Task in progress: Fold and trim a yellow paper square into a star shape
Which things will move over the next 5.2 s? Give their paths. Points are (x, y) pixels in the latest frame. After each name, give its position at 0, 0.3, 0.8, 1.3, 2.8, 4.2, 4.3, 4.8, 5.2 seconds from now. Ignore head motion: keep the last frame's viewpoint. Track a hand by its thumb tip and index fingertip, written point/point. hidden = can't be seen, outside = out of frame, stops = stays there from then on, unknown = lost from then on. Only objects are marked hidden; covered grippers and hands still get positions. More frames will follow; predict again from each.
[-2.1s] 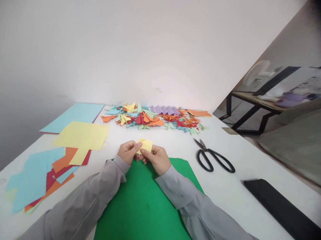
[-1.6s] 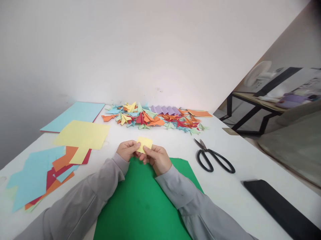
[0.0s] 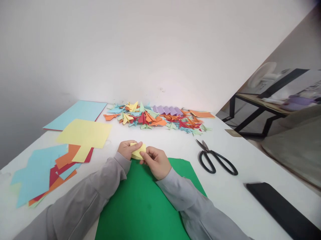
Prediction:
small folded yellow paper: (138, 151) (139, 151) (140, 150) (139, 149) (144, 150) (148, 149) (149, 149) (147, 149) (142, 148)
left hand: (143, 142)/(139, 149) (145, 145)/(139, 151) (143, 141)/(140, 148) (142, 141)/(140, 148) (144, 144)/(143, 142) (143, 149)/(147, 142) (144, 149)/(147, 141) (147, 151)/(147, 142) (146, 146)/(144, 145)
right hand: (140, 152)/(142, 159) (141, 150)/(145, 160) (142, 150)/(144, 158) (142, 149)/(143, 156) (145, 145)/(145, 147) (152, 145)/(152, 143) (152, 144)/(152, 143) (152, 142)/(150, 144) (146, 145)/(145, 146)

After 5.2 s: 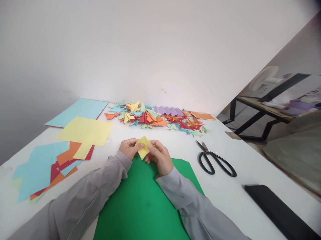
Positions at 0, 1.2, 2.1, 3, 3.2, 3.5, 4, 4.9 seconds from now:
small folded yellow paper: (143, 147) (144, 156) (147, 151) (149, 149) stops
right hand: (147, 145)/(146, 146) (144, 154)/(146, 153) (147, 149)/(149, 148) (146, 146)/(147, 146) stops

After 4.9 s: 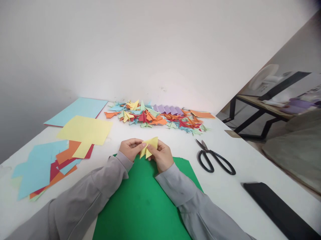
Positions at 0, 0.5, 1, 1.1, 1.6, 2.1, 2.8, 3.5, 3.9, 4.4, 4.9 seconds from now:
small folded yellow paper: (149, 147) (148, 147) (147, 150) (147, 149) (149, 150) (150, 151) (149, 152) (147, 155) (146, 156) (149, 155) (146, 157)
left hand: (148, 145)/(144, 143) (144, 142)/(144, 142) (145, 145)/(144, 144) (145, 144)/(144, 143) (148, 147)/(147, 143) (147, 147)/(144, 146) (146, 147)/(147, 146) (148, 148)/(149, 148) (147, 148)/(147, 149) (148, 149)/(151, 144) (148, 149)/(152, 150)
right hand: (146, 144)/(147, 144) (146, 144)/(146, 143) (144, 145)/(147, 145) (144, 146)/(147, 145) (146, 146)/(148, 145) (147, 147)/(148, 147) (144, 149)/(146, 149) (142, 151)/(143, 150) (141, 152)/(142, 151) (145, 151)/(144, 148) (142, 153)/(143, 150)

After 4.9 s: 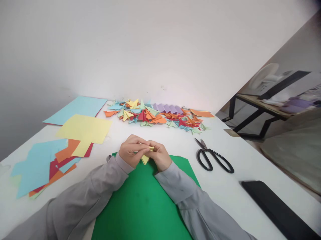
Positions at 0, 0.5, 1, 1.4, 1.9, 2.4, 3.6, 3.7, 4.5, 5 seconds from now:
small folded yellow paper: (146, 155) (146, 156) (146, 157) (146, 157) (145, 158) (144, 154) (143, 154) (143, 154) (146, 145) (145, 145)
left hand: (148, 148)/(152, 149) (150, 151)/(154, 151) (149, 151)/(154, 151) (149, 151)/(154, 151) (148, 151)/(154, 151) (142, 142)/(149, 141) (142, 140)/(144, 143) (143, 140)/(144, 144) (144, 142)/(142, 139) (145, 142)/(142, 140)
right hand: (141, 151)/(143, 149) (142, 152)/(141, 148) (140, 151)/(141, 148) (140, 152)/(141, 149) (141, 152)/(141, 150) (141, 150)/(142, 148) (141, 154)/(143, 154) (141, 154)/(143, 154) (152, 138)/(147, 146) (152, 138)/(147, 141)

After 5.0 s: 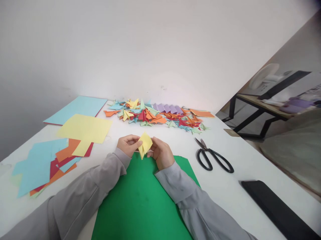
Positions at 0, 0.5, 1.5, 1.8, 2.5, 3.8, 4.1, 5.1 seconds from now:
left hand: (144, 142)/(142, 140) (148, 149)/(146, 144) (143, 141)/(140, 138) (142, 140)/(140, 137) (141, 142)/(142, 139) (146, 145)/(144, 136) (146, 144)/(143, 136) (143, 142)/(141, 138)
right hand: (152, 138)/(147, 141) (146, 141)/(143, 137) stops

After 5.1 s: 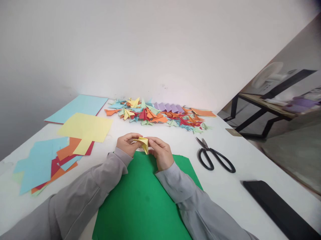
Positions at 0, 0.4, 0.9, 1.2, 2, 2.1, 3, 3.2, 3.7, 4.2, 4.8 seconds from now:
right hand: (149, 140)/(145, 139) (147, 141)/(144, 140) (146, 141)/(143, 140) (144, 144)/(144, 142) (146, 144)/(143, 146) (145, 144)/(142, 146) (149, 140)/(148, 144) stops

